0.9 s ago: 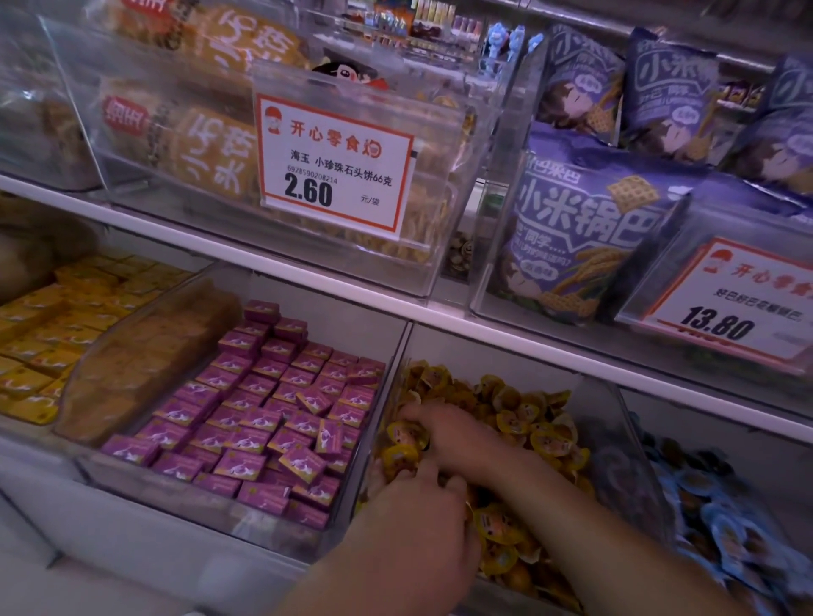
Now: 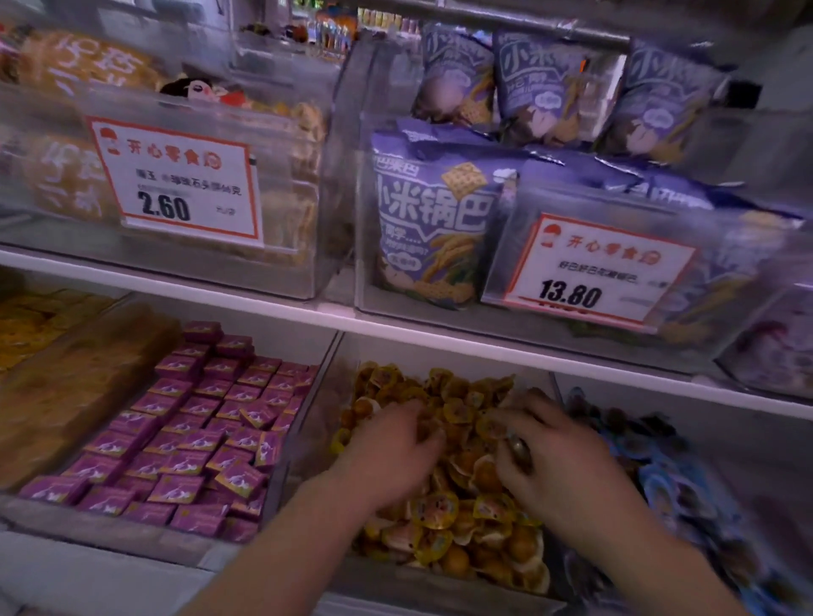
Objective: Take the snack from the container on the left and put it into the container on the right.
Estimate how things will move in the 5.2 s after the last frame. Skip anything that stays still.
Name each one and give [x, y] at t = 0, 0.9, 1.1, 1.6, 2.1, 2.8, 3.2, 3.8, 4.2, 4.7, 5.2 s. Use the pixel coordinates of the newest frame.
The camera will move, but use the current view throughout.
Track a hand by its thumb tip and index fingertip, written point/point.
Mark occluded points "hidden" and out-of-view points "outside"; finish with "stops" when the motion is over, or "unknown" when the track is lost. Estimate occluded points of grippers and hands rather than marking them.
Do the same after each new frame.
small blue-wrapped egg snack: [518, 450] [657, 431] [663, 424] hidden hidden hidden hidden hidden hidden hidden hidden
pile of yellow-wrapped egg snacks: [451, 483] [457, 485] [465, 470] [449, 473] [439, 478] [428, 464] [407, 445] [411, 478] [394, 466] [418, 453] [415, 468]
left hand: [444, 432]/[430, 426] [493, 381]/[496, 410] [496, 483]/[495, 478] [429, 493]/[421, 466] [419, 511]/[403, 469] [428, 514]/[415, 456] [421, 502]/[420, 443] [325, 418]/[346, 369] [323, 411]/[350, 371] [314, 418]/[353, 384] [314, 415]/[353, 390]
right hand: [497, 449]/[479, 412] [627, 393]/[614, 416] [629, 397]/[640, 425] [455, 405]/[452, 382] [446, 359]/[458, 375] [410, 376]/[401, 391] [441, 537]/[409, 483] [406, 445]/[414, 391] [381, 481]/[380, 405] [350, 526]/[352, 412] [423, 402]/[420, 390]

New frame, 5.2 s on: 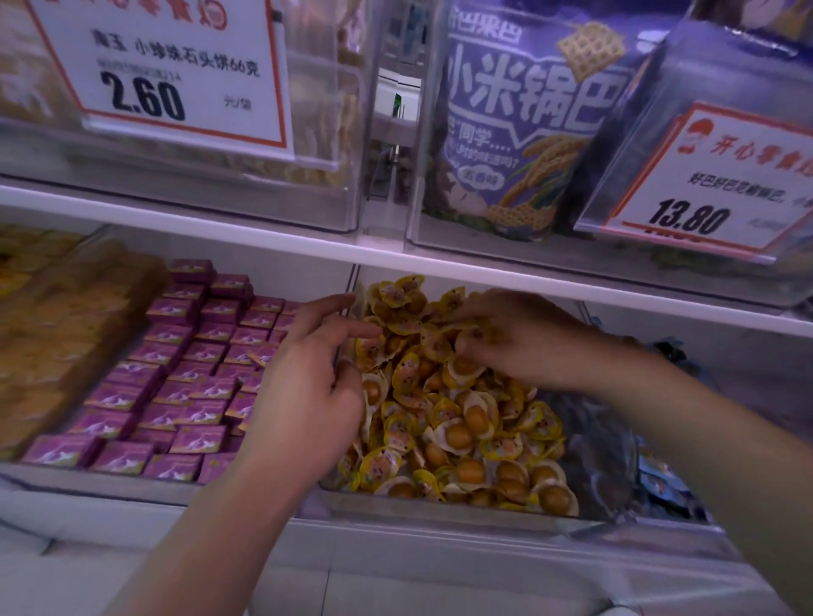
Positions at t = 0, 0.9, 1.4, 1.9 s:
right hand: [452, 341]/[445, 327] [455, 308]/[431, 347] [418, 406]/[412, 356] [370, 365]/[377, 313]

